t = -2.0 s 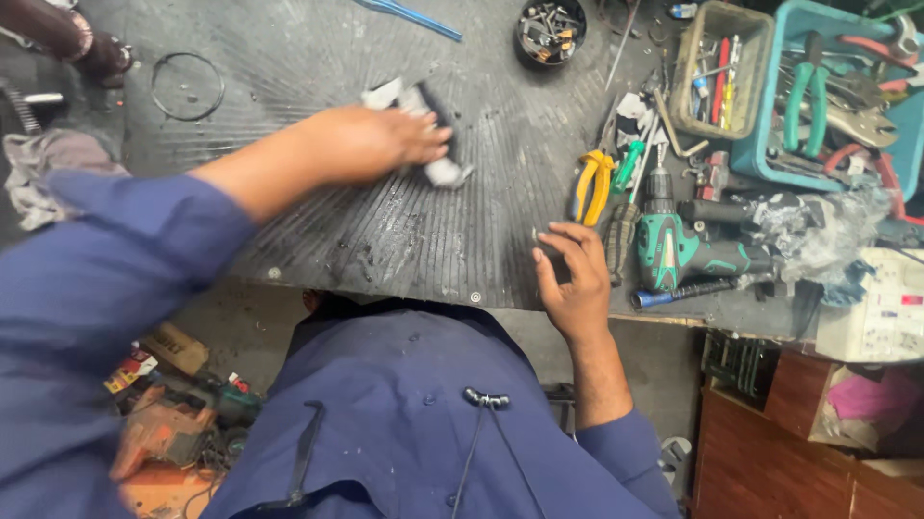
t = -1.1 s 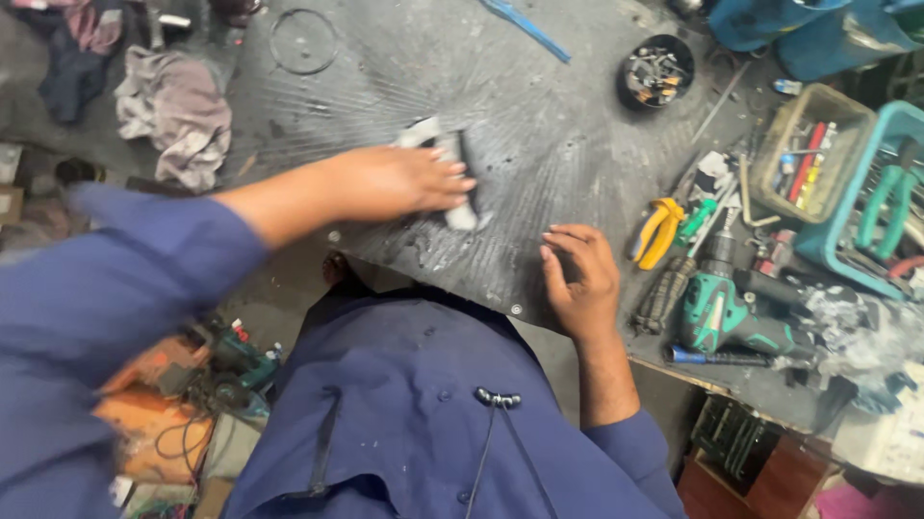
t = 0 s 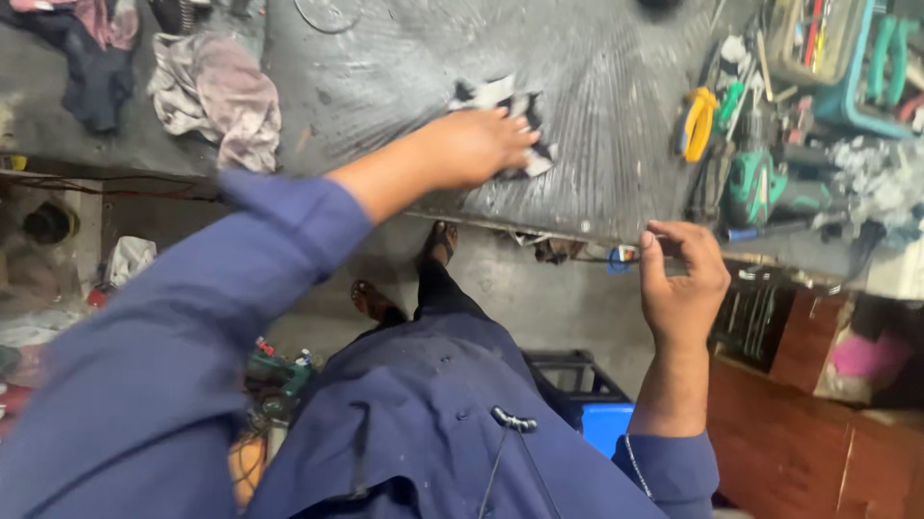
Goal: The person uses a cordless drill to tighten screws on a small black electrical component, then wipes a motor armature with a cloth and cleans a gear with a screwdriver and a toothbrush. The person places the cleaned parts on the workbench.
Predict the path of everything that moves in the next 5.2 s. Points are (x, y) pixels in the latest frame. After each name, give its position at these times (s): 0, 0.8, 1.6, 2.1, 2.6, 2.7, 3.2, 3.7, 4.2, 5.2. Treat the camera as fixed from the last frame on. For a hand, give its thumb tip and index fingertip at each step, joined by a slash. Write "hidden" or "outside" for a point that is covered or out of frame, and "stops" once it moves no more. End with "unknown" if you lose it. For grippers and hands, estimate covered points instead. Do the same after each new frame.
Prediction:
black and white striped cloth: (505, 118) (366, 143) (373, 249) (457, 158) (585, 143) (630, 185) (583, 70) (522, 117) (481, 101) (545, 91)
left hand: (514, 165)/(542, 159) (378, 189)/(404, 161) (331, 242)/(358, 235) (444, 206)/(428, 192) (582, 184)/(566, 71) (596, 165)/(583, 118) (589, 88)/(615, 43) (557, 154)/(529, 99) (476, 75)/(494, 71) (580, 146)/(585, 51)
right hand: (647, 234)/(655, 226) (513, 295)/(518, 279) (401, 275)/(405, 269) (481, 190)/(472, 192) (592, 87)/(583, 82) (612, 54)/(614, 36) (627, 22)/(583, 35) (580, 62)/(470, 117) (555, 86)/(545, 43) (603, 83)/(593, 30)

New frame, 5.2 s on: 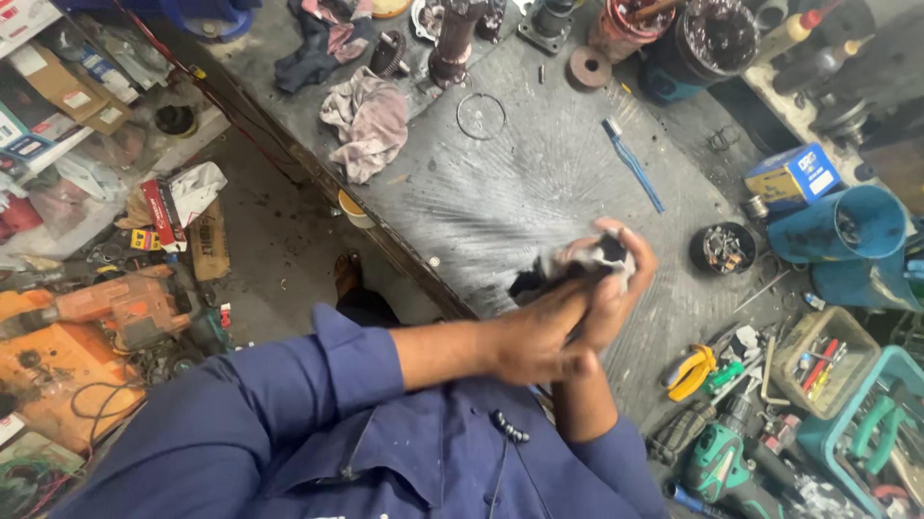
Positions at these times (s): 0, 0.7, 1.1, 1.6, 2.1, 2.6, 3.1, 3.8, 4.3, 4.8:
black and white striped cloth: (577, 267) (576, 251) (549, 260) (515, 266) (537, 308) (526, 313) (537, 299) (564, 307) (551, 312) (540, 320)
metal gear with shaft: (388, 52) (388, 52) (392, 53) (413, 117) (518, 244) (487, 292) (498, 296) (521, 320) (505, 332) (492, 342)
left hand: (579, 318)/(621, 260) (394, 102)/(380, 87) (400, 60)/(387, 50) (396, 122)/(393, 105) (473, 224)/(492, 225) (500, 251)/(503, 266) (518, 245)/(518, 250) (528, 296)/(529, 289) (525, 307)/(544, 291) (519, 299)/(520, 305)
right hand: (620, 288)/(634, 251) (589, 258)/(616, 223) (604, 238)/(607, 216) (517, 255)/(503, 246) (497, 279)/(510, 265) (493, 290)/(488, 284) (516, 302)/(507, 290) (539, 322)/(536, 299) (560, 317)/(553, 299) (516, 333)/(517, 313)

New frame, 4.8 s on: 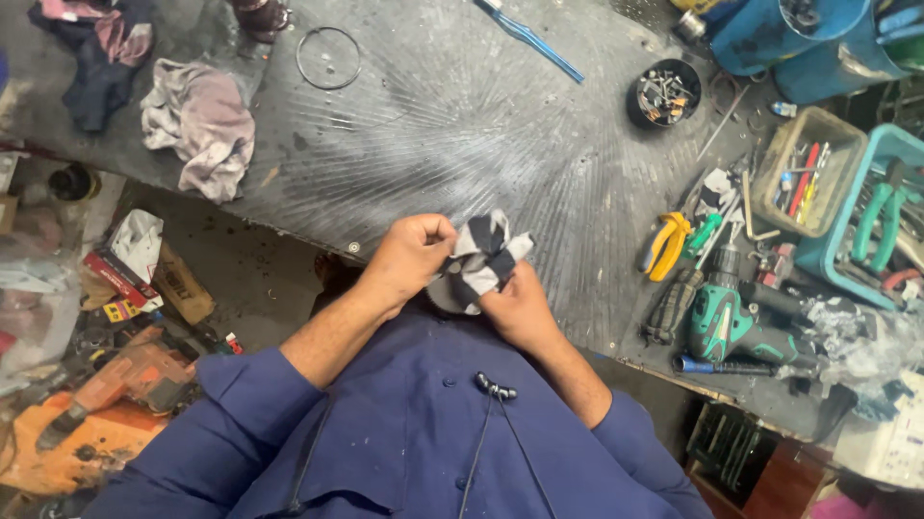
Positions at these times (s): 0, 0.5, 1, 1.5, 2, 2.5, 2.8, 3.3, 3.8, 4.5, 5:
black and white striped cloth: (488, 254) (487, 243) (464, 242) (478, 245) (482, 254) (482, 243) (476, 261) (474, 247) (480, 249) (451, 233) (474, 238)
metal gear with shaft: (452, 293) (452, 285) (452, 278) (452, 270) (461, 274) (483, 287) (467, 298) (473, 277) (460, 281) (456, 263) (453, 267)
left hand: (458, 240)/(462, 245) (446, 260)/(444, 250) (434, 262)/(424, 250) (439, 257)/(437, 234) (438, 269)/(438, 245) (442, 292)/(456, 279) (432, 329)/(442, 282) (415, 219)/(441, 234) (425, 239)/(434, 246) (389, 215)/(402, 210) (436, 237)/(457, 222)
right hand: (467, 278)/(462, 256) (473, 263)/(471, 236) (450, 262)/(451, 241) (488, 254)/(482, 266) (492, 252)/(476, 259) (495, 249)/(475, 258) (483, 261)/(465, 269) (490, 250)/(471, 257) (486, 265)/(465, 260) (467, 282)/(455, 213) (478, 264)/(463, 247)

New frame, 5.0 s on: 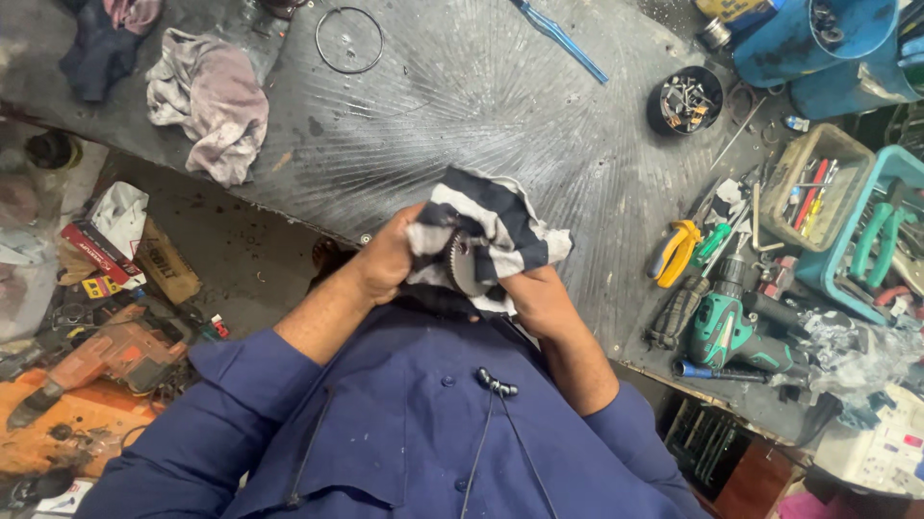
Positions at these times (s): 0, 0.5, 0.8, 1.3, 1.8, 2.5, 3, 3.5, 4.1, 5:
black and white striped cloth: (488, 235) (434, 217) (437, 179) (400, 174) (441, 157) (574, 89) (440, 83) (310, 188) (371, 162) (459, 200)
metal gear with shaft: (465, 264) (429, 237) (407, 220) (367, 194) (378, 141) (378, 145) (382, 143) (385, 142) (491, 224) (500, 225)
left hand: (451, 232)/(473, 218) (414, 214)/(435, 194) (395, 178)/(407, 176) (357, 154)/(381, 142) (339, 137)/(363, 131) (545, 161)/(553, 103) (407, 68)/(416, 82) (287, 136)/(291, 171) (362, 168)/(361, 154) (481, 280)/(473, 245)
right hand: (490, 261)/(475, 244) (451, 232)/(446, 212) (440, 206)/(437, 188) (429, 198)/(422, 183) (474, 166)/(460, 122) (577, 102)/(568, 79) (442, 269)/(434, 182) (385, 152)/(397, 127) (531, 176)/(485, 190) (515, 199)/(484, 185)

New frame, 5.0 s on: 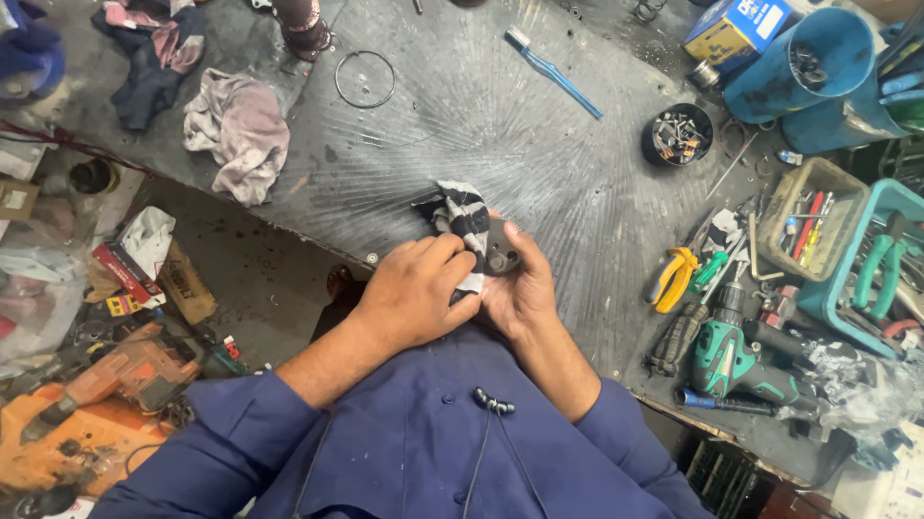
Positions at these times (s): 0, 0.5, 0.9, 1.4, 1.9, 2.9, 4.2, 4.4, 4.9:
black and white striped cloth: (459, 223) (441, 208) (483, 196) (530, 296) (516, 281) (486, 248) (470, 273) (479, 262) (473, 254)
metal gear with shaft: (498, 248) (480, 238) (513, 237) (583, 297) (566, 283) (527, 254) (514, 262) (523, 259) (509, 250)
green-handled screwdriver: (719, 259) (719, 259) (719, 259) (719, 259) (643, 266) (462, 282) (429, 269) (424, 274) (448, 273)
left hand: (478, 300)/(471, 266) (471, 269)/(463, 254) (487, 282)/(491, 255) (695, 267)/(687, 242) (733, 262)/(752, 233) (445, 310)/(457, 286) (421, 286)/(444, 271) (417, 289)/(436, 269) (434, 298)/(450, 269)
right hand: (513, 224)/(485, 211) (490, 223)/(468, 210) (500, 242)/(500, 211) (560, 305)/(563, 287) (572, 301)/(567, 278) (554, 233)/(518, 221) (534, 239)/(499, 236) (545, 237)/(510, 228) (530, 232)/(504, 217)

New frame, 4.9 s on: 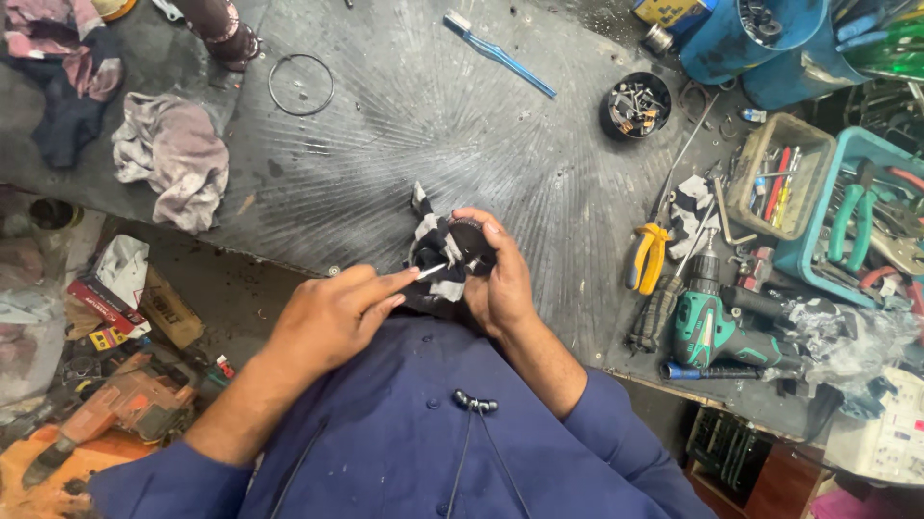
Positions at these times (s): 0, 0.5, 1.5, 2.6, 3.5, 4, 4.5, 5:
black and white striped cloth: (436, 254) (435, 230) (447, 261) (439, 254) (437, 260) (435, 256) (435, 258) (442, 250)
metal gear with shaft: (471, 247) (491, 233) (481, 245) (467, 248) (471, 251) (469, 247) (463, 250) (473, 239)
green-handled screwdriver: (411, 277) (416, 278) (428, 284) (438, 288) (425, 283) (399, 284) (425, 281) (439, 282)
left hand: (399, 304)/(412, 273) (411, 293)/(428, 266) (396, 322)/(420, 289) (426, 319)/(435, 295) (400, 317)/(419, 286) (384, 306)/(401, 277) (396, 311)/(420, 283) (407, 315)/(438, 281)
right hand: (492, 224)/(463, 211) (523, 214)/(488, 204) (499, 221)/(461, 217) (490, 235)/(455, 223) (494, 226)/(452, 216) (469, 273)/(452, 214) (470, 277)/(446, 219) (491, 244)/(463, 216)

